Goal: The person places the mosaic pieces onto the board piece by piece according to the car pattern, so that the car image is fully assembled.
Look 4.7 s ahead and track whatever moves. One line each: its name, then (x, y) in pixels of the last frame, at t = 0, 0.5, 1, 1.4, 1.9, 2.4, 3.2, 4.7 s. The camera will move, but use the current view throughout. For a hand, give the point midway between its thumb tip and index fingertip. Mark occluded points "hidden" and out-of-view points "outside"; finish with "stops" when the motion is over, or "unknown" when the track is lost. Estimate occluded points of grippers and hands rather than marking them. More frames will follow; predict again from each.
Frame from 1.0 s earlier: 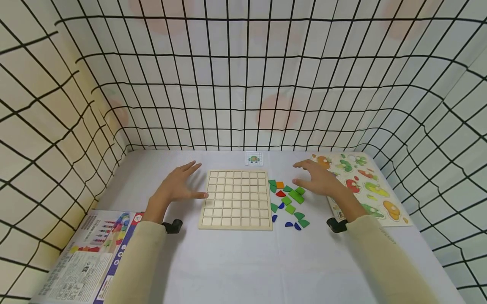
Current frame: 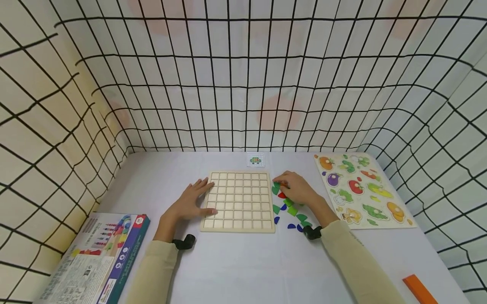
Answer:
dark green quarter-circle piece: (276, 185) (279, 185) (278, 184) (273, 181) (253, 183) (237, 187) (230, 189) (230, 190)
right hand: (279, 184) (282, 185) (282, 183) (276, 181) (257, 182) (242, 187) (234, 190) (281, 183)

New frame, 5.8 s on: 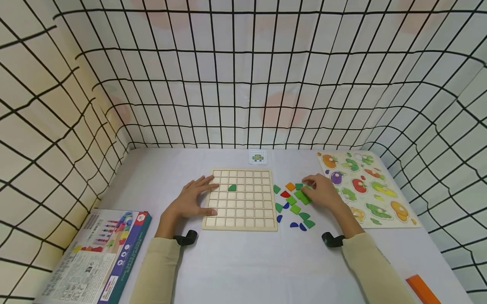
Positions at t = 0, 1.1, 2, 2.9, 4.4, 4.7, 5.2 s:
light green square piece: (306, 187) (306, 185) (274, 184) (244, 183) (241, 188) stops
right hand: (306, 185) (310, 186) (278, 184) (248, 184) (259, 182) (275, 181) (295, 181)

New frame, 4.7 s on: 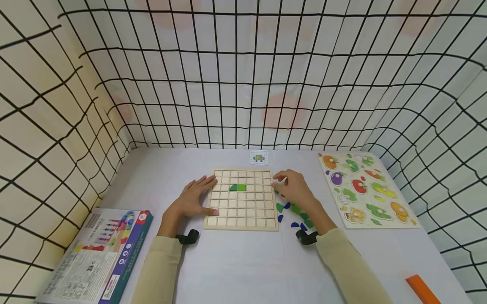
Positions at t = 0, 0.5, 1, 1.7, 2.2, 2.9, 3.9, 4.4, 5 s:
dark green quarter-circle piece: (300, 187) (300, 186) (301, 186) (305, 184) (302, 182) (281, 180) (254, 185) (251, 187) (250, 187)
right hand: (276, 181) (295, 181) (305, 186) (308, 185) (305, 183) (284, 182) (256, 186) stops

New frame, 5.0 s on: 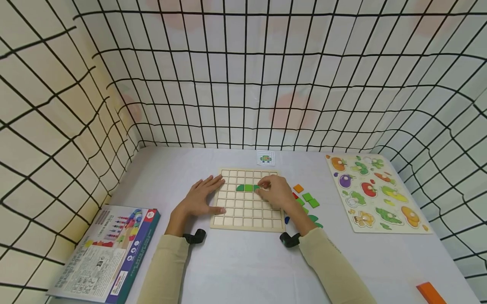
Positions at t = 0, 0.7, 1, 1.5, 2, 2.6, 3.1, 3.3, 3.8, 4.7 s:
dark green quarter-circle piece: (284, 191) (284, 191) (284, 191) (284, 191) (286, 192) (284, 190) (266, 187) (261, 188) (240, 192) (232, 194)
right hand: (260, 188) (285, 185) (291, 187) (288, 189) (288, 192) (288, 190) (269, 188) (261, 189) (245, 192) (236, 194)

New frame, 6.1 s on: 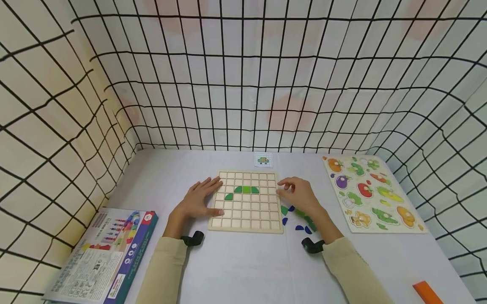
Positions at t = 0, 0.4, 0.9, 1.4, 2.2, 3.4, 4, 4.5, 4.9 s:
light green square piece: hidden hidden (305, 197) (305, 198) (301, 193) (265, 190) (245, 194) (237, 196) (237, 196)
right hand: (281, 188) (294, 192) (306, 196) (309, 199) (306, 194) (268, 192) (248, 195) (240, 197) (241, 197)

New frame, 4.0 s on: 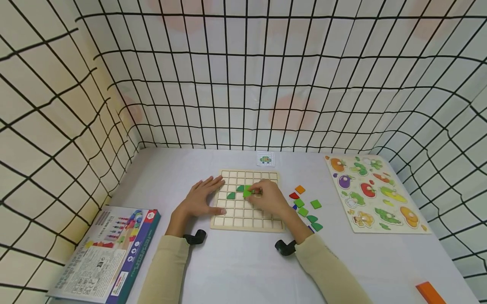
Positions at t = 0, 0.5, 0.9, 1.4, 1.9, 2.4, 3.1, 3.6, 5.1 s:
orange square piece: (300, 189) (300, 189) (300, 189) (300, 189) (300, 189) (300, 189) (300, 189) (300, 189) (277, 189)
right hand: (250, 195) (243, 196) (243, 196) (246, 194) (264, 189) (286, 187) (304, 189) (306, 191) (283, 190)

